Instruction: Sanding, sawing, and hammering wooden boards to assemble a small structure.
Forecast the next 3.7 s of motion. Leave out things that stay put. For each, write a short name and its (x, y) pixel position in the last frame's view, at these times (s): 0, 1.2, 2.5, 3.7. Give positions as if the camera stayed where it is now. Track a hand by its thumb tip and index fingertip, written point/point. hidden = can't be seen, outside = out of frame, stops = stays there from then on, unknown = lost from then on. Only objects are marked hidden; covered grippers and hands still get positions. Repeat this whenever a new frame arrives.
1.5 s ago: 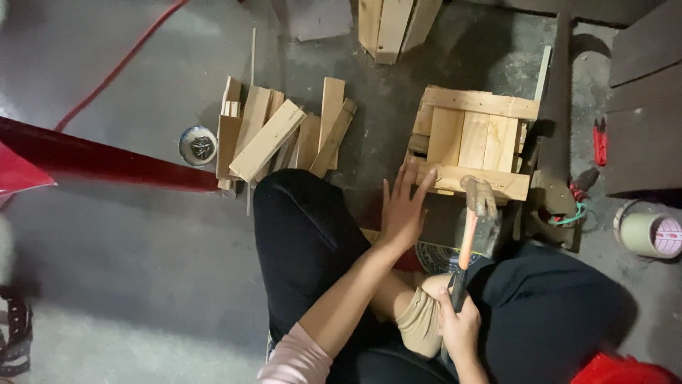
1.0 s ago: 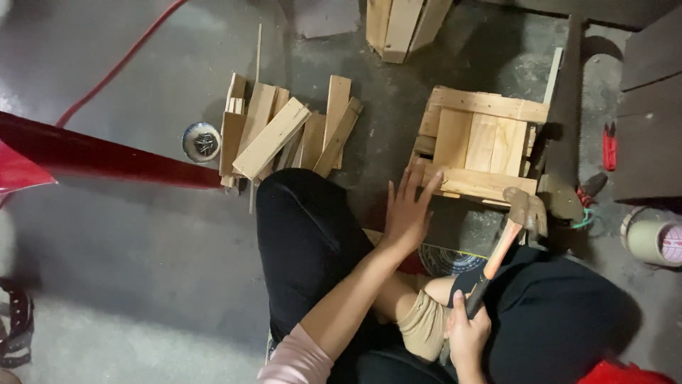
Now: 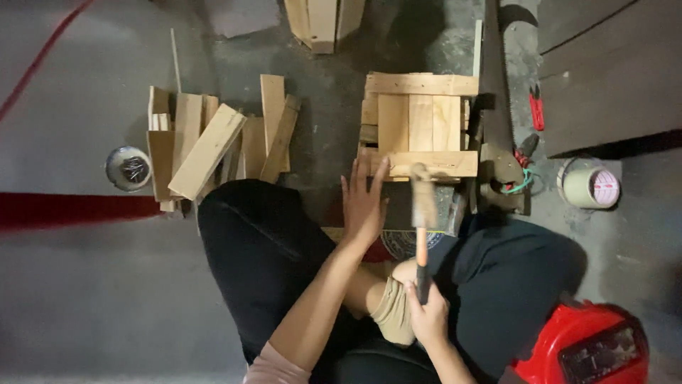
claw hammer with orange and black handle: (422, 254) (439, 244) (422, 245) (430, 242)
right hand: (409, 288)/(414, 283) (417, 276)/(416, 281) stops

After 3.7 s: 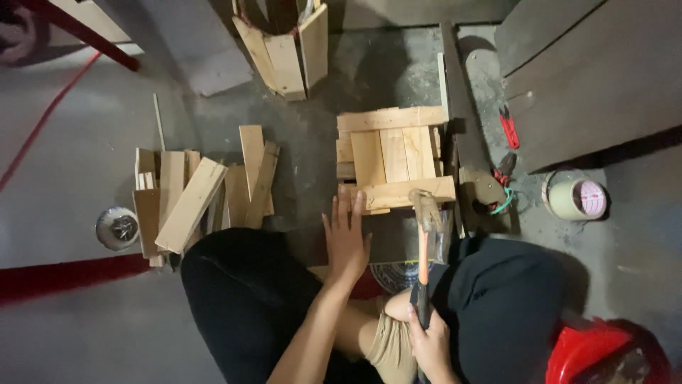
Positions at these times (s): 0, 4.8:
claw hammer with orange and black handle: (423, 272) (440, 266)

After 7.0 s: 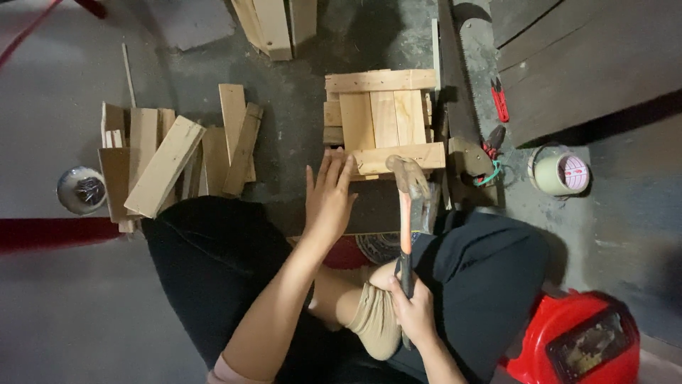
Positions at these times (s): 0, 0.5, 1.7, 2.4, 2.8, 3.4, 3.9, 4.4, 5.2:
claw hammer with orange and black handle: (406, 243) (407, 242) (426, 239) (422, 238) (390, 244) (395, 241) (405, 237) (422, 236) (420, 153)
left hand: (350, 197)/(350, 157) (353, 196)/(354, 155) (355, 202)/(359, 160) (345, 192)/(338, 154) (341, 189)/(337, 157) (341, 188)/(337, 156) (343, 190)/(354, 156) (359, 197)/(369, 159) (364, 187)/(374, 164)
right hand: (392, 282)/(390, 286) (391, 281)/(390, 277) (404, 275)/(402, 283) (402, 276)/(401, 282) (385, 285)/(387, 279) (385, 279)/(389, 275) (391, 276)/(391, 274) (401, 272)/(400, 280) (400, 187)/(398, 203)

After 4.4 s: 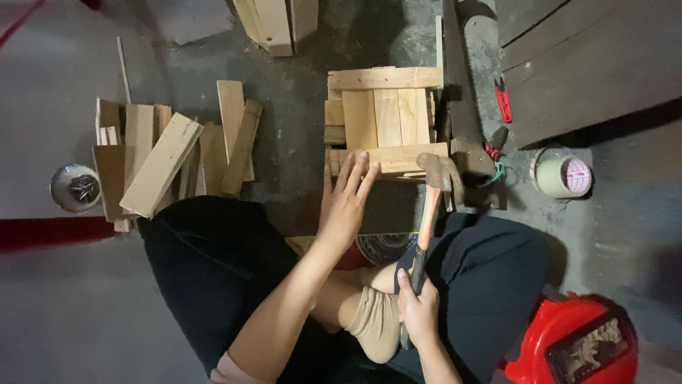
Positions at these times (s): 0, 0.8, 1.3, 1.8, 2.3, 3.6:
claw hammer with orange and black handle: (424, 239) (426, 155) (413, 151) (392, 155) (386, 158) (516, 129)
left hand: (362, 198)/(374, 160) (367, 188)/(378, 165) (369, 185)/(377, 166) (372, 187)/(377, 164) (374, 189)/(378, 167) (365, 193)/(375, 161)
right hand: (402, 275)/(401, 283) (405, 189)/(402, 205) (394, 185)/(393, 198) (378, 193)/(377, 203) (376, 195)/(377, 204) (505, 158)/(505, 169)

